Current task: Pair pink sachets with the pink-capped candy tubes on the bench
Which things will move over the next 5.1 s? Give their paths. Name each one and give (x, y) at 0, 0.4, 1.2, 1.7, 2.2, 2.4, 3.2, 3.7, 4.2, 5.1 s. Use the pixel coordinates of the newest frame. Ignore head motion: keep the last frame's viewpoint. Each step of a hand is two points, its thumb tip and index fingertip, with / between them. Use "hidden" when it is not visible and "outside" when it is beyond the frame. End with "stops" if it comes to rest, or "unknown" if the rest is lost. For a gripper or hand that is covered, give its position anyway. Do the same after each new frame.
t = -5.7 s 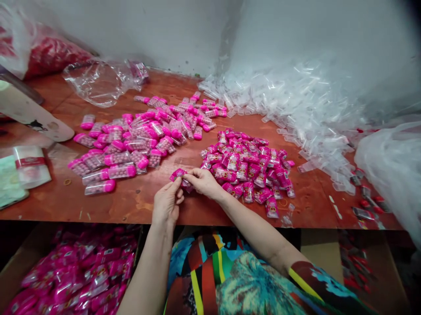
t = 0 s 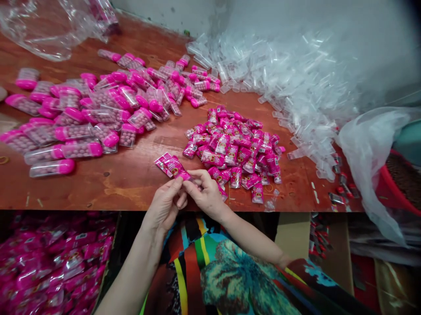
pink printed sachet: (175, 168) (170, 165) (169, 166) (171, 166) (178, 174) (182, 176) (193, 175) hidden hidden hidden
pink-capped candy tube: (187, 179) (185, 177) (186, 182) (184, 183) (183, 179) (185, 179) (195, 177) hidden hidden hidden
pink printed sachet: (163, 163) (163, 163) (163, 163) (163, 163) (163, 163) (163, 163) (163, 163) (163, 163) (163, 164) (162, 171)
left hand: (189, 176)/(187, 187) (188, 173)/(184, 187) (182, 170)/(179, 185) (182, 174)/(177, 190) (189, 179)/(185, 193) (192, 182)/(187, 197) (200, 185)/(196, 199) (164, 173)/(163, 183) (162, 170)/(162, 181) (174, 167)/(166, 178)
right hand: (179, 182)/(183, 175) (181, 183)/(178, 172) (179, 189)/(178, 170) (180, 190)/(174, 172) (180, 190)/(175, 176) (181, 193)/(179, 174) (195, 182)/(192, 165) (164, 175)/(165, 167) (169, 172)/(166, 169) (170, 166)/(171, 156)

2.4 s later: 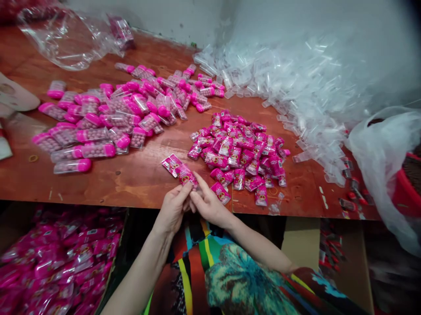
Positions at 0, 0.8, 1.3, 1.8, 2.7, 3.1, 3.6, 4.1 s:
pink printed sachet: (186, 176) (197, 175) hidden hidden hidden hidden hidden hidden
pink-capped candy tube: (189, 179) (199, 177) hidden hidden hidden hidden hidden hidden
pink printed sachet: (172, 164) (172, 164) (169, 162) (168, 164) (167, 171) (172, 162) (164, 130) (153, 134)
pink-capped candy tube: hidden hidden hidden hidden hidden hidden (200, 106) (184, 129)
left hand: (195, 181)/(191, 196) (203, 184)/(200, 199) (170, 172)/(169, 183) (168, 170)/(168, 181) (180, 167)/(171, 178) (187, 161)/(175, 170) (170, 145)/(161, 158) (165, 145)/(157, 153)
right hand: (185, 191)/(184, 174) (198, 181)/(196, 166) (170, 176)/(171, 168) (174, 173)/(172, 170) (175, 167)/(177, 157) (179, 161)/(173, 158) (204, 110)/(195, 109) (177, 124)/(179, 129)

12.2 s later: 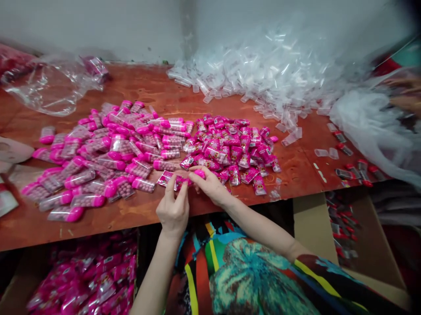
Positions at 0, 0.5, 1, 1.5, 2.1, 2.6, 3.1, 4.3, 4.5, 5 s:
pink printed sachet: (182, 178) (182, 185) (186, 181) (187, 180) (184, 183) (193, 188) (182, 181) (179, 182) (178, 181) (188, 184)
pink-capped candy tube: (199, 177) (196, 180) (197, 180) (201, 179) (203, 185) (209, 187) (199, 190) (197, 190) (194, 190) (192, 186)
left hand: (180, 189)/(186, 182) (189, 185)/(184, 196) (194, 181)/(186, 192) (189, 183)/(185, 191) (186, 179)/(182, 193) (189, 182)/(187, 200) (179, 180)/(176, 192) (193, 185)/(186, 195) (194, 184)/(187, 198) (199, 190)/(199, 202)
right hand: (182, 175)/(188, 172) (179, 184)/(186, 175) (183, 183)/(186, 175) (187, 183)/(190, 173) (194, 190)/(195, 179) (197, 190)/(196, 181) (191, 183)/(186, 177) (188, 199)/(190, 182) (190, 196)/(186, 183) (190, 191)/(187, 179)

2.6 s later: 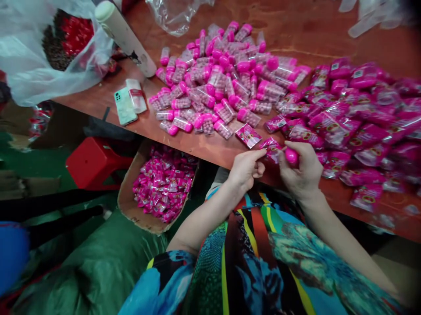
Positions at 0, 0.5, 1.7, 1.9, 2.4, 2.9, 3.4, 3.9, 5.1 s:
pink printed sachet: (272, 150) (262, 137) (265, 136) (264, 135) (270, 143) (276, 138) hidden hidden hidden
pink-capped candy tube: (291, 157) (280, 155) (273, 154) (270, 153) (270, 148) (276, 142) hidden hidden hidden
pink printed sachet: (248, 136) (248, 136) (248, 136) (248, 136) (248, 136) (248, 136) (247, 132) (249, 136) (260, 133)
left hand: (271, 142)/(259, 158) (262, 134)/(250, 146) (284, 145)/(263, 153) (286, 145)/(263, 157) (291, 155)/(273, 166) (291, 146)/(275, 165) (253, 142)/(251, 135) (253, 153)/(257, 148) (263, 141)/(254, 135)
right hand: (273, 155)/(275, 145) (283, 142)/(267, 135) (263, 158)/(266, 142) (269, 156)/(259, 142) (275, 150)/(261, 139) (276, 144)/(271, 129) (279, 166)/(272, 159) (268, 141)/(259, 134) (263, 136)/(270, 130)

